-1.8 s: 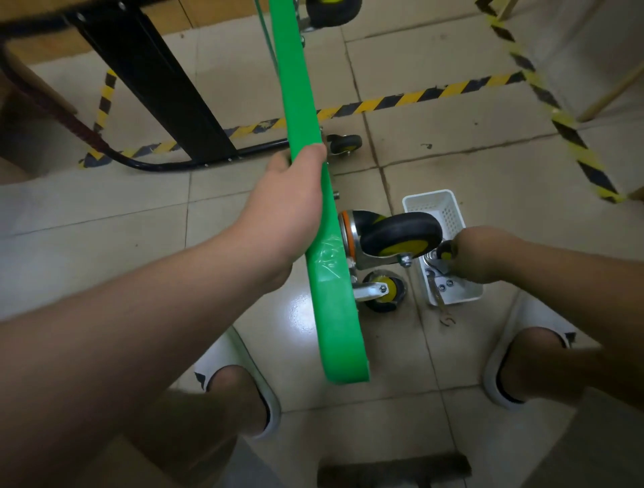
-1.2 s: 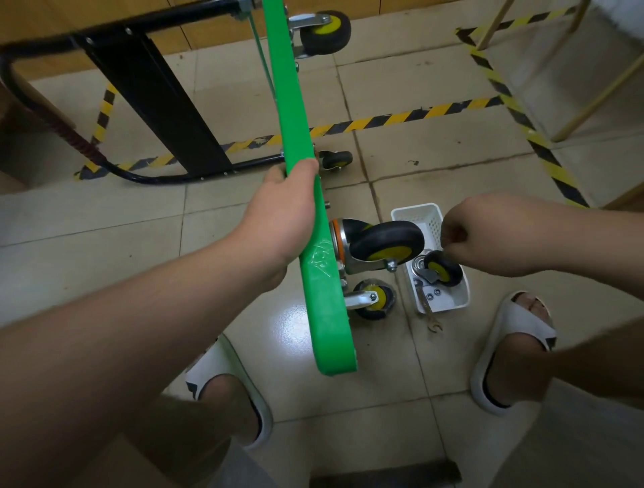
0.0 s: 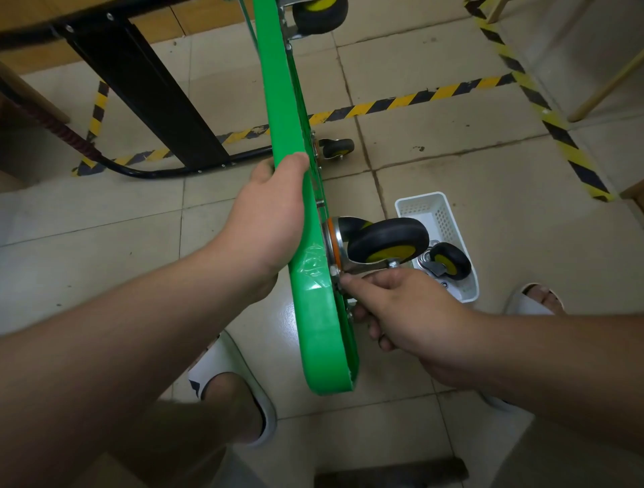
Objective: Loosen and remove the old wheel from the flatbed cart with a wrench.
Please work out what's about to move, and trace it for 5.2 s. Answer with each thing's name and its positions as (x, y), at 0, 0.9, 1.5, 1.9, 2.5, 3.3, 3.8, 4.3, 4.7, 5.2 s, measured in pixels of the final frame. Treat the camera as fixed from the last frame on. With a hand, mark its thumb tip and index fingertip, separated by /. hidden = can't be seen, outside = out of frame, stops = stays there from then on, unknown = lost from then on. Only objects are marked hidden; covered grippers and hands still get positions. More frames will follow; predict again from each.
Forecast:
right hand: (340, 275)/(342, 298) (333, 276)/(328, 298) (332, 277)/(328, 299) (331, 282)/(327, 294) (329, 281)/(326, 296) (329, 278)/(324, 299) (339, 293)/(330, 288) (333, 276)/(329, 299) (338, 290)/(330, 289) (331, 281)/(328, 296)

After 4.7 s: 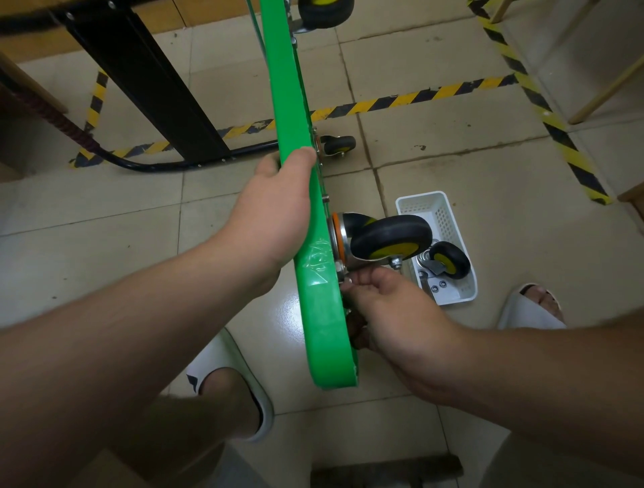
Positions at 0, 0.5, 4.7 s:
silver open-end wrench: (425, 283) (425, 283) (433, 295)
right hand: (341, 286)/(333, 286) (334, 277)/(330, 292) (435, 290)/(445, 292)

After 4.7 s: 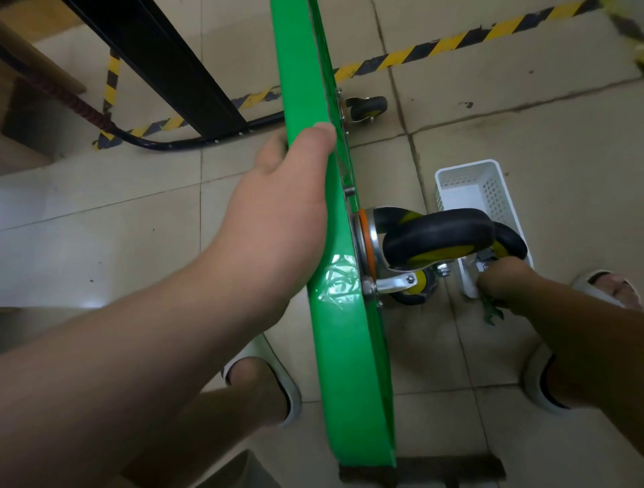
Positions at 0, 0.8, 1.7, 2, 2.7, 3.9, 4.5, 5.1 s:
green flatbed cart: (320, 166) (317, 148) (325, 150) (326, 145) stops
silver open-end wrench: (479, 287) (530, 237) (489, 350) (493, 376) (442, 456) (397, 368) (415, 409) (419, 440)
left hand: (331, 121)/(334, 139) (341, 121)/(329, 132) (369, 204)/(312, 140) (353, 196)/(302, 141) (350, 194)/(303, 155) (343, 195)/(297, 155) (346, 192)/(296, 154) (344, 190)/(297, 154)
right hand: (482, 281)/(493, 281) (541, 230)/(521, 240) (441, 321)/(464, 349) (441, 350)/(467, 380) (399, 406)/(413, 433) (383, 357)/(395, 373) (391, 395)/(396, 392) (381, 365)/(383, 412)

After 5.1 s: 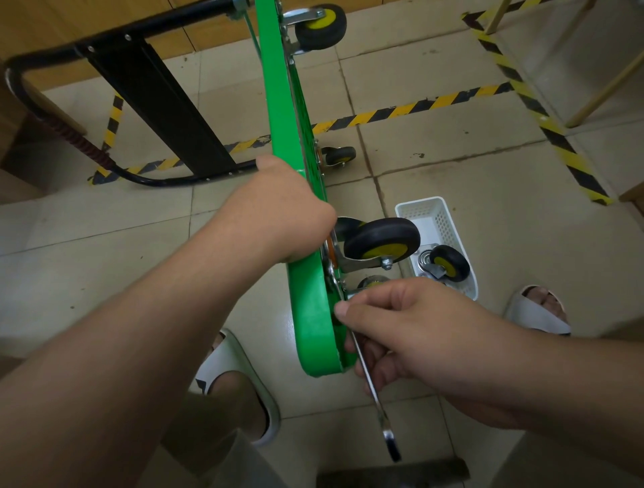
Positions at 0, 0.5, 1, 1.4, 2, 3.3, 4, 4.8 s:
silver open-end wrench: (362, 357) (354, 322) (357, 346) (364, 364) (358, 359) (363, 361) (352, 324) (365, 362)
right hand: (337, 310)/(339, 342) (338, 314)/(338, 304) (341, 334)/(341, 328) (341, 333)/(344, 341) (334, 314)/(335, 327) (335, 310)/(339, 330) (336, 311)/(340, 312) (340, 316)/(345, 334)

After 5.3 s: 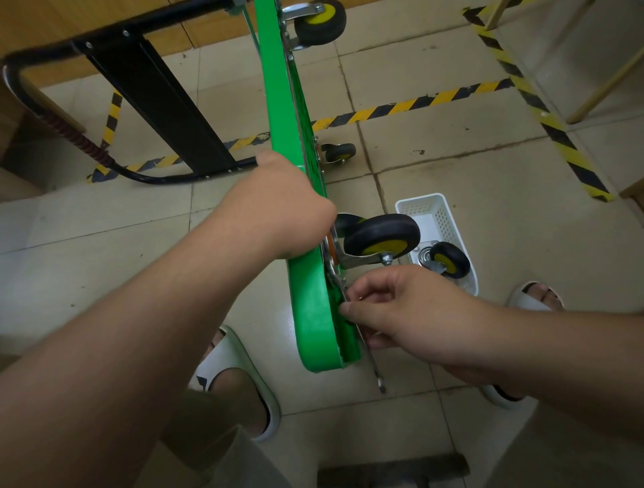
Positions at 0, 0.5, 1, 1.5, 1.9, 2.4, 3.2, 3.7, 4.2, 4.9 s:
silver open-end wrench: (355, 325) (355, 325) (372, 357) (354, 321) (350, 317) (372, 360) (354, 321) (360, 340) (371, 362) (355, 318)
right hand: (338, 311)/(340, 314) (341, 315)/(345, 318) (341, 313)/(348, 332) (337, 308)/(339, 313) (333, 307)/(337, 310) (344, 330)/(353, 345) (339, 308)/(343, 311) (341, 324)/(348, 331) (339, 317)/(347, 336) (338, 306)/(342, 307)

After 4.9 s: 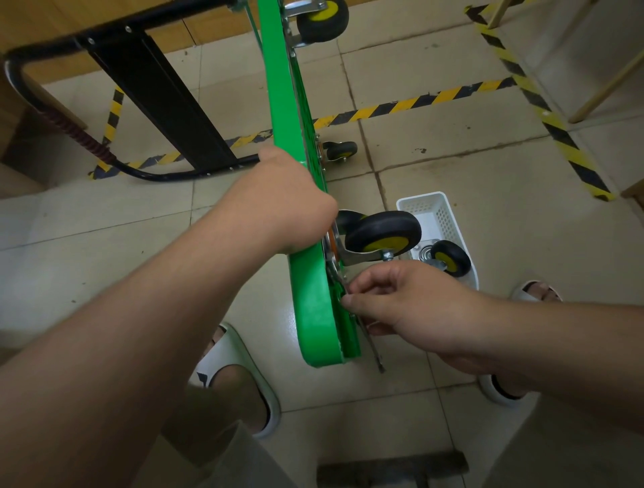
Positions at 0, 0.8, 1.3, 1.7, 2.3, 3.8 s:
silver open-end wrench: (356, 314) (370, 356) (360, 341) (351, 314) (370, 352) (371, 352)
right hand: (339, 302)/(343, 303) (343, 322)/(348, 335) (339, 304)/(340, 316) (337, 300)/(338, 301) (349, 331)/(353, 336) (349, 332)/(353, 338)

